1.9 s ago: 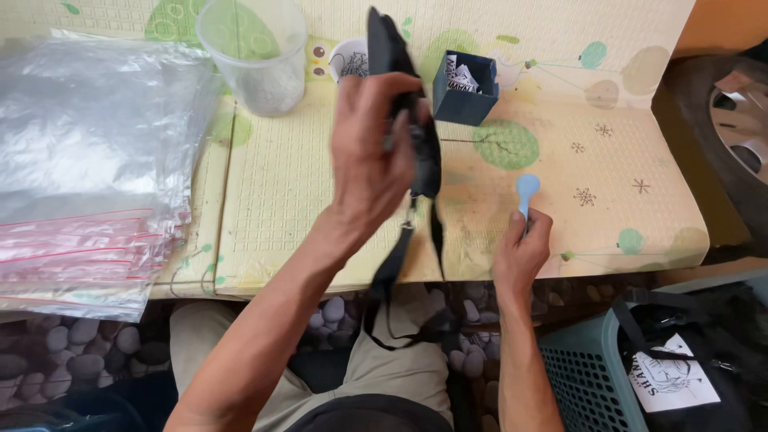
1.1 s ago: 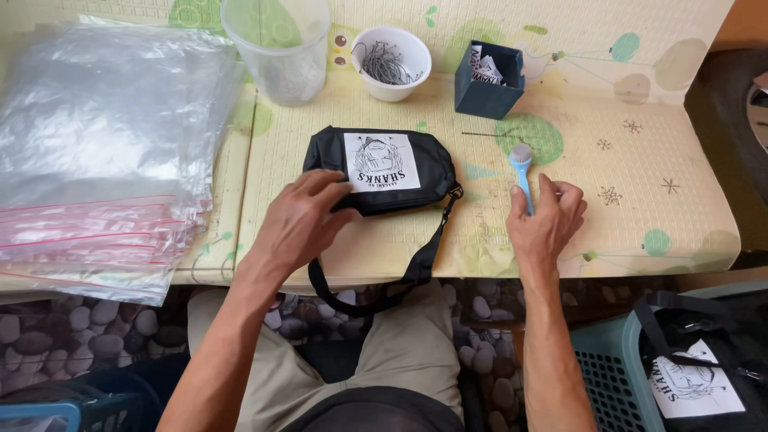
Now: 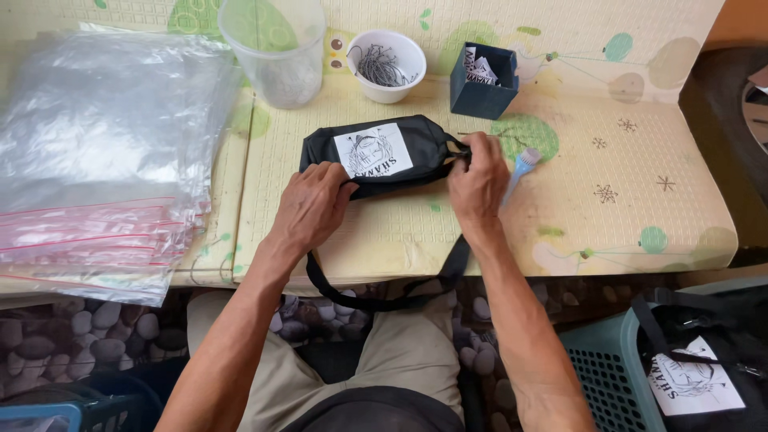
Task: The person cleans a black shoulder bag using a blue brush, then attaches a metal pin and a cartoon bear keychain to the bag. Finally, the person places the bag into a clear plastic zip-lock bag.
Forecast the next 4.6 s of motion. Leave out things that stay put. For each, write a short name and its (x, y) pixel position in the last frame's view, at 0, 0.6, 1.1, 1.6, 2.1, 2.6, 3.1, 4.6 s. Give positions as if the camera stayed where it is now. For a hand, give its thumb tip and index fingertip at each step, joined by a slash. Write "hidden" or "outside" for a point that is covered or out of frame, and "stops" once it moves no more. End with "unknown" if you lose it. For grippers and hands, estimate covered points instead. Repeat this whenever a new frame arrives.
left hand: (350, 185)/(342, 188) (355, 182)/(350, 185) (363, 180)/(359, 182) (363, 176)/(358, 177) (360, 176)/(355, 178) (355, 174)/(353, 178) (356, 175)/(352, 178) (351, 136)/(353, 159)
right hand: (467, 160)/(464, 145) (441, 189)/(433, 174) (365, 207)/(366, 202) (311, 221)/(317, 209) (340, 206)/(337, 204) (310, 196)/(317, 197) (311, 194)/(316, 194) (307, 199)/(317, 185)

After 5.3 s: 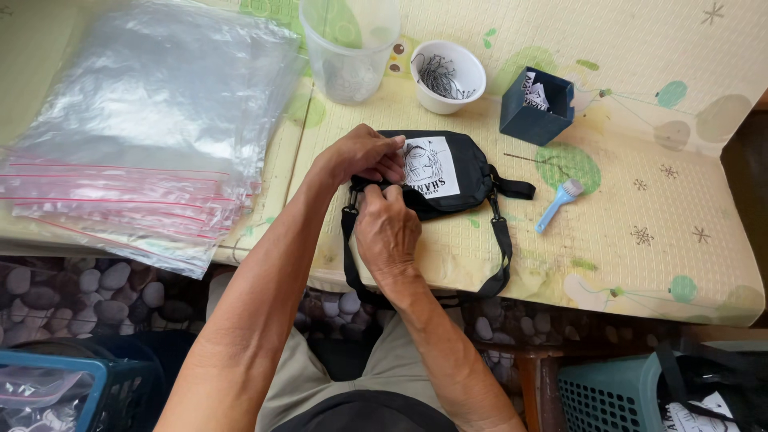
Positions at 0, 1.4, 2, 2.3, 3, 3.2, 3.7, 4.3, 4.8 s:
left hand: (409, 139)/(404, 164) (424, 219)/(418, 191) (419, 222)/(415, 193) (443, 222)/(437, 198) (440, 187)/(434, 182) (441, 187)/(436, 181) (441, 197)/(439, 193) (447, 198)/(444, 195) (447, 198)/(442, 196)
right hand: (362, 200)/(369, 201) (442, 219)/(453, 215) (430, 222)/(439, 220) (505, 250)/(530, 246) (445, 202)/(447, 205) (440, 208)/(444, 204) (488, 194)/(505, 170) (472, 210)/(477, 203) (484, 161)/(504, 150)

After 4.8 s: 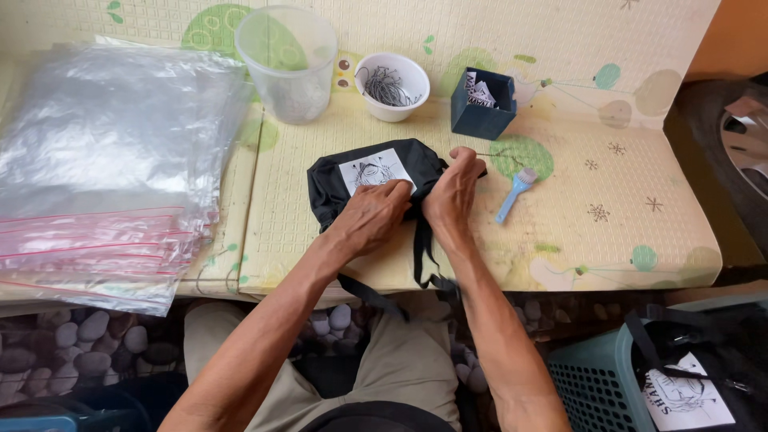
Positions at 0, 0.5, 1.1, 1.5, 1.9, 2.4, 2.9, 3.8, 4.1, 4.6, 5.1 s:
right hand: (436, 165)/(453, 153) (420, 229)/(432, 223) (407, 230)/(432, 214) (405, 239)/(419, 227) (437, 206)/(452, 196) (433, 208)/(454, 177) (425, 216)/(441, 206) (445, 183)/(459, 165) (432, 225)/(465, 200) (447, 195)/(459, 179) (445, 206)/(448, 185)

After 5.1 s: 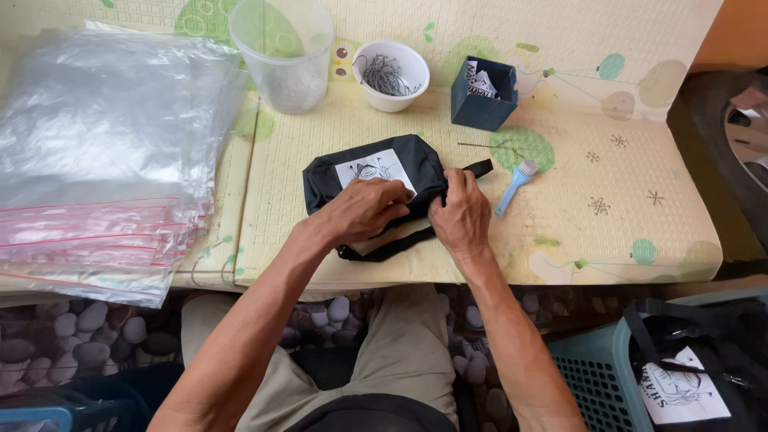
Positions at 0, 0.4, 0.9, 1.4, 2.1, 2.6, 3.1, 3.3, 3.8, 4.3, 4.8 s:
left hand: (407, 208)/(400, 206) (404, 199)/(403, 209) (397, 226)/(394, 214) (395, 221)/(389, 212) (392, 227)/(398, 218) (396, 225)/(387, 218) (386, 231)/(380, 224) (384, 227)/(379, 223) (379, 231)/(374, 225) (389, 225)/(390, 219) (387, 226)/(384, 222)
right hand: (444, 198)/(446, 176) (449, 196)/(445, 181) (448, 198)/(442, 188) (439, 205)/(454, 163) (441, 190)/(453, 172) (423, 217)/(433, 218) (398, 229)/(404, 231) (404, 226)/(410, 229) (447, 213)/(452, 211) (445, 192)/(454, 191) (432, 197)/(440, 177)

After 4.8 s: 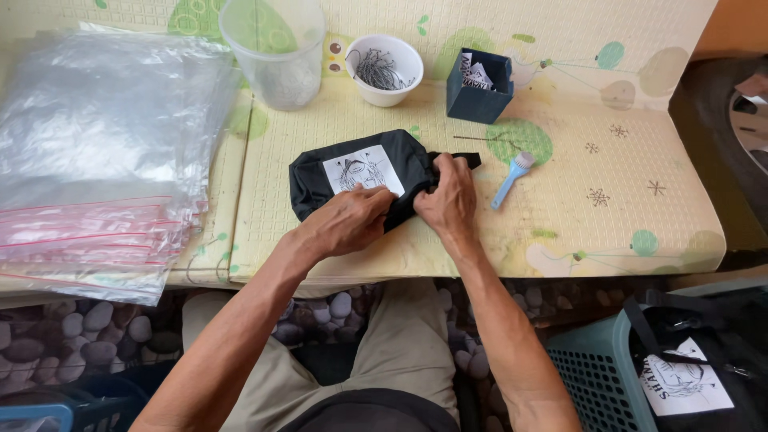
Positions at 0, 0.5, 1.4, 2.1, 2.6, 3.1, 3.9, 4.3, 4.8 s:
black shoulder bag with white printed patch: (362, 181) (364, 181) (365, 181) (365, 191) (374, 198) (376, 198) (369, 195) stops
left hand: (381, 221)/(379, 217) (386, 220)/(382, 214) (391, 220)/(386, 212) (386, 228)/(389, 224) (383, 216)/(372, 186) (355, 194)/(356, 166) (351, 196)/(343, 168) (346, 194)/(335, 164) (345, 187)/(334, 162)
right hand: (428, 191)/(435, 170) (427, 179)/(440, 167) (419, 209)/(422, 213) (441, 202)/(445, 199) (399, 203)/(407, 176) (394, 199)/(408, 172) (389, 196)/(408, 177) (386, 198)/(405, 178) (404, 153)/(415, 141)

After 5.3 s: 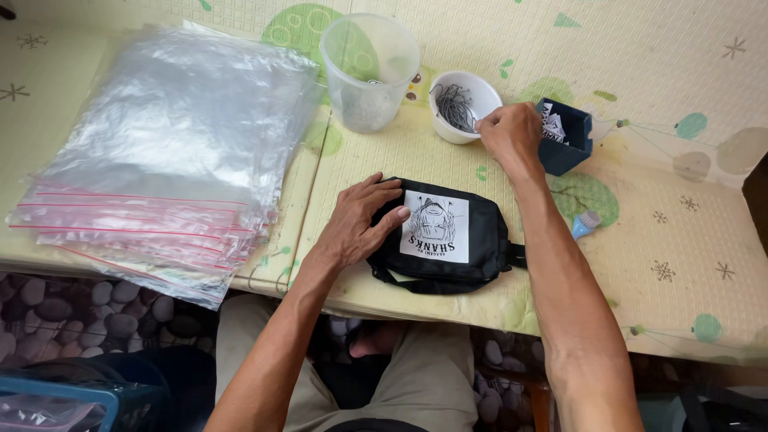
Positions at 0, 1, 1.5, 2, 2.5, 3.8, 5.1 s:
thin metal pin: (473, 121) (459, 202) (440, 174) (438, 179) stops
left hand: (409, 211)/(403, 191) (443, 202)/(427, 188) (439, 163)/(419, 153) (436, 162)/(417, 150) (436, 165)/(420, 152) (431, 162)/(419, 143) (427, 164)/(417, 150)
right hand: (481, 123)/(483, 122) (480, 192)/(479, 209) (449, 160)/(439, 159) (448, 174)/(447, 179) (437, 184)/(438, 185) (442, 188)/(440, 181) (443, 190)/(442, 182)

